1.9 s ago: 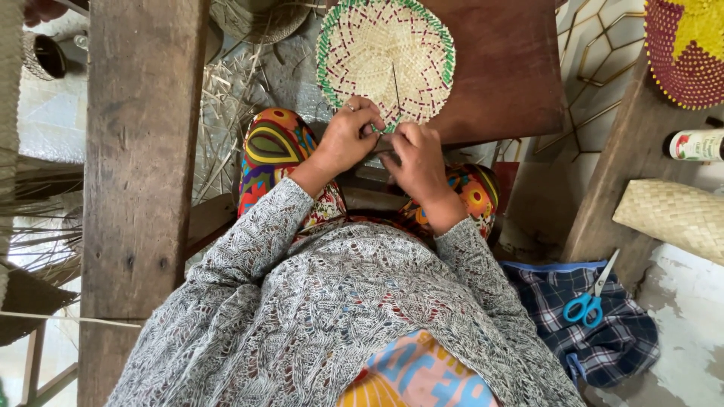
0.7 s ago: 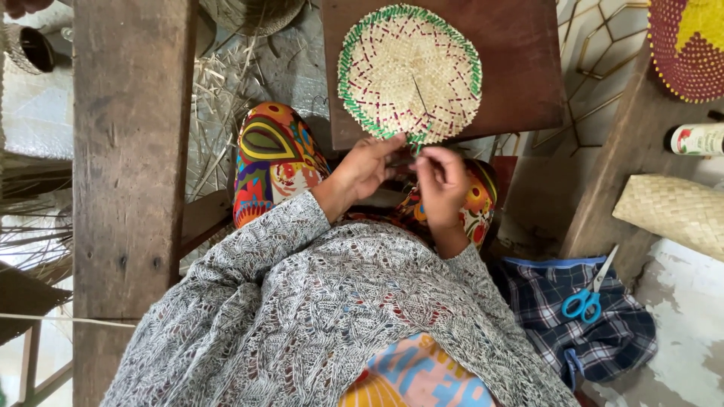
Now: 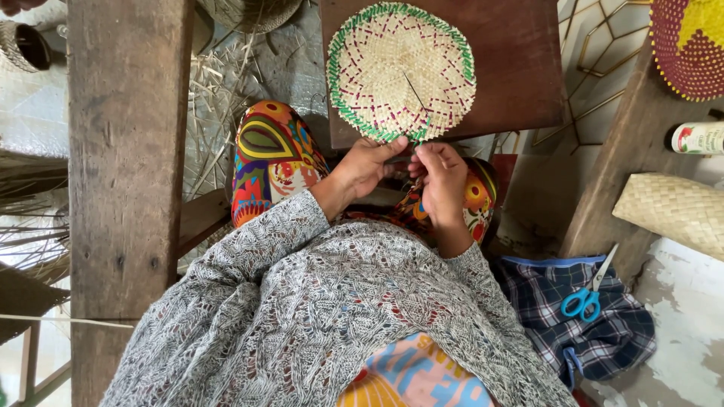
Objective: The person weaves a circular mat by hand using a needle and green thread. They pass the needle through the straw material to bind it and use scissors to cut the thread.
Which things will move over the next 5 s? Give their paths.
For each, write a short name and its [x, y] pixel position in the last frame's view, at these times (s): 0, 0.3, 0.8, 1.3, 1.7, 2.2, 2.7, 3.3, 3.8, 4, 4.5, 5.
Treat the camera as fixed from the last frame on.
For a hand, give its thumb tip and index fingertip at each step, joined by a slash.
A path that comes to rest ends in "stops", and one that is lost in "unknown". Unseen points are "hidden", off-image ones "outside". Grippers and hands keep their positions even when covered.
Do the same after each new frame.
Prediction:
round woven straw mat with green rim: [402, 72] [394, 69] [394, 72] [395, 70] [394, 69] [393, 67] [396, 69] [393, 68] [392, 67] [389, 67] stops
long metal needle: [414, 90] [414, 90] [414, 90] [414, 90] [414, 90] [414, 90] [414, 90] [414, 90] [414, 90] [414, 90] [414, 90] [396, 96]
left hand: [403, 141]/[403, 142] [402, 136]/[401, 141] [409, 148]/[404, 142] [405, 147]/[404, 142] [409, 159]/[410, 150] [413, 142]/[414, 137] [409, 146]/[410, 140] [408, 142]/[409, 137] [407, 143]/[409, 136] [406, 142]/[408, 135] [410, 146]/[409, 140] [400, 146]/[401, 146]
right hand: [419, 148]/[420, 149] [423, 144]/[424, 145] [417, 142]/[418, 145] [419, 140]/[421, 144] [429, 139]/[429, 144] [426, 137]/[423, 149] [421, 140]/[421, 138] [419, 139]/[420, 138] [423, 139]/[420, 137] [428, 140]/[423, 140] [422, 135]/[420, 134] [408, 115]/[419, 113]

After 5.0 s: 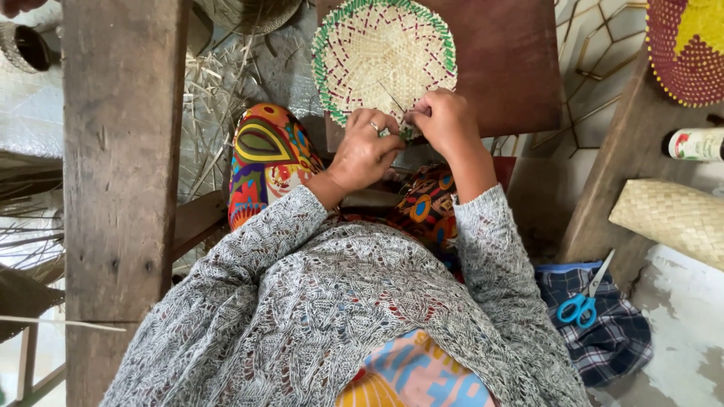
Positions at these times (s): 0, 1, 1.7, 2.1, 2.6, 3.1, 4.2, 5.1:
long metal needle: [393, 98] [425, 91] [437, 99] [443, 97] [436, 89] [431, 88] [449, 73] [454, 61]
left hand: [400, 148]/[400, 147] [397, 139]/[395, 141] [398, 135]/[395, 142] [401, 133]/[399, 136] [401, 141]/[395, 148] [394, 149]/[396, 145] stops
right hand: [408, 116]/[419, 114] [405, 116]/[415, 115] [405, 120]/[412, 114] [408, 115]/[420, 115] [403, 112]/[416, 108] [407, 95]/[424, 104] [421, 89]/[426, 93] [428, 94]/[435, 94]

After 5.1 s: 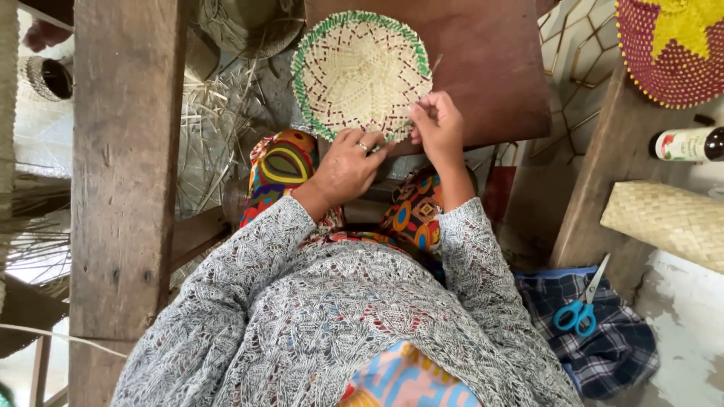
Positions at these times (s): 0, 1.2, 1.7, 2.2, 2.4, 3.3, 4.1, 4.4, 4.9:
round woven straw mat with green rim: [362, 78] [368, 82] [387, 83] [389, 82] [387, 76] stops
left hand: [380, 162]/[391, 147] [375, 76]/[376, 42] [390, 80]/[380, 30] [395, 78]/[399, 37] [343, 34]/outside [314, 249]/[319, 238] [251, 346]/[223, 324] [241, 362]/[227, 338] [212, 359]/[223, 343]
right hand: [414, 107]/[420, 107] [396, 70]/[404, 42] [439, 67]/[440, 50] [443, 79]/[449, 59] [493, 97]/[487, 87] [416, 192]/[412, 190] [400, 196]/[397, 194] [402, 198]/[397, 194] [395, 204]/[392, 202]

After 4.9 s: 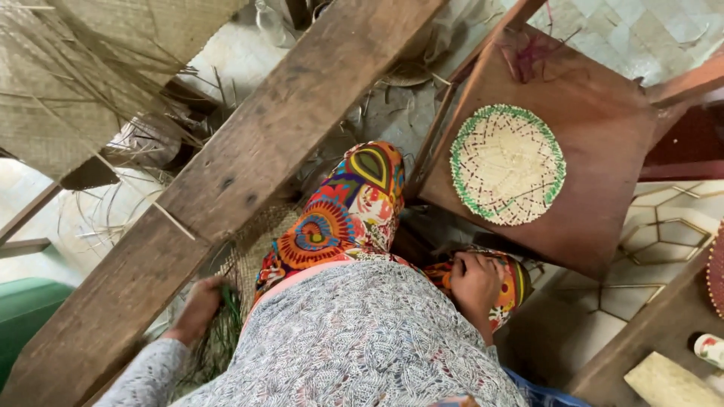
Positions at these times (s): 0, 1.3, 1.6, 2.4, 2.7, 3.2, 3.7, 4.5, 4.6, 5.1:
bunch of green straw strands: [227, 305] [320, 265] [326, 268] hidden hidden hidden hidden hidden hidden hidden
long green straw strand: hidden hidden hidden [593, 206] [496, 237] [499, 225] [505, 199] [432, 223] [427, 222] [475, 177]
thin green straw strand: hidden hidden hidden [633, 171] [683, 180] outside outside outside stops
left hand: [220, 299]/[239, 291] [341, 229]/[353, 214] [349, 227]/[359, 217] [220, 303]/[219, 307] [211, 313]/[212, 313] [379, 226]/[398, 199] [395, 212]/[402, 212] [413, 218]/[428, 214] [408, 213]/[423, 210] [343, 163]/[345, 155]
right hand: [459, 261]/[456, 257] [355, 276]/[346, 275] [338, 267]/[331, 265] outside outside [547, 188]/[553, 190] [613, 189]/[613, 194] [429, 228]/[425, 228] [430, 226]/[426, 225] [521, 215]/[519, 207]

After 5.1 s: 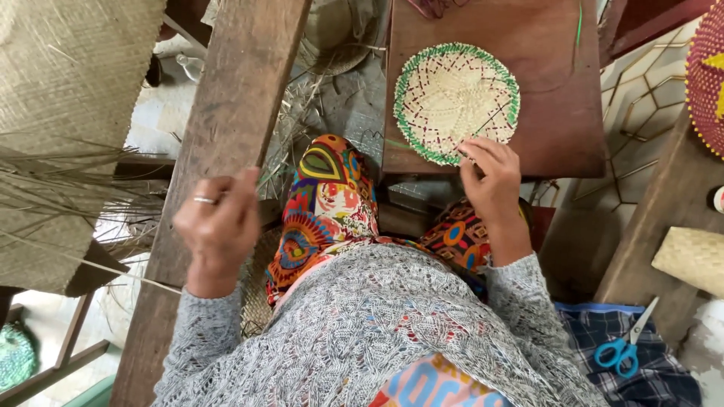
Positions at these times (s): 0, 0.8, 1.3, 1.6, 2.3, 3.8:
long green straw strand: [390, 142] [361, 197] [389, 195] [405, 181] [441, 113] [367, 90]
left hand: [252, 185]/[253, 176] [278, 196]/[289, 201] [369, 208]/[381, 195] [326, 210]/[329, 209] [389, 196]/[395, 186] [320, 124]/[313, 115]
right hand: [462, 156]/[458, 150] [401, 196]/[392, 195] [391, 204]/[392, 209] [438, 177]/[432, 179] [465, 170]/[463, 142] [432, 183]/[423, 170]

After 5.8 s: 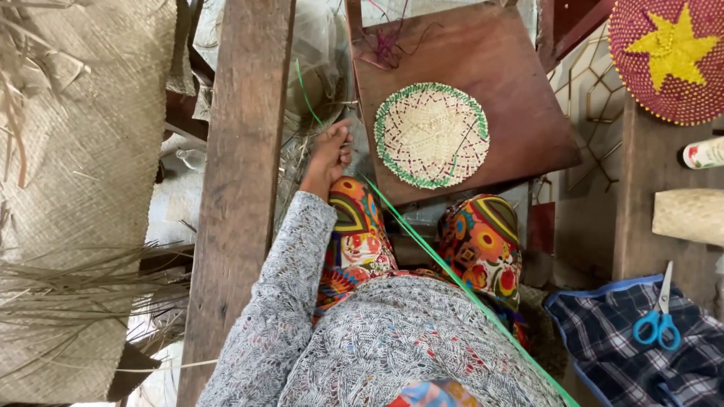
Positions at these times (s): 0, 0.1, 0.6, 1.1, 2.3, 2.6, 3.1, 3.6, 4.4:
long green straw strand: [441, 265] [480, 302] [466, 203] [473, 211] [476, 222] [406, 274] [414, 201] [403, 215] hidden
left hand: [343, 127]/[348, 120] [353, 126]/[318, 117] [440, 208]/[447, 203] [467, 215]/[454, 220] outside [410, 311]/[388, 230] [400, 217]/[400, 216] [395, 222]/[381, 234] [318, 163]/[312, 166]
right hand: [644, 391]/[641, 396] [603, 332]/[593, 331] [492, 203]/[492, 201] [483, 213]/[474, 210] [490, 189]/[478, 194] [418, 273]/[412, 267] [450, 177]/[459, 168] [411, 208]/[415, 209] [509, 164]/[506, 165]

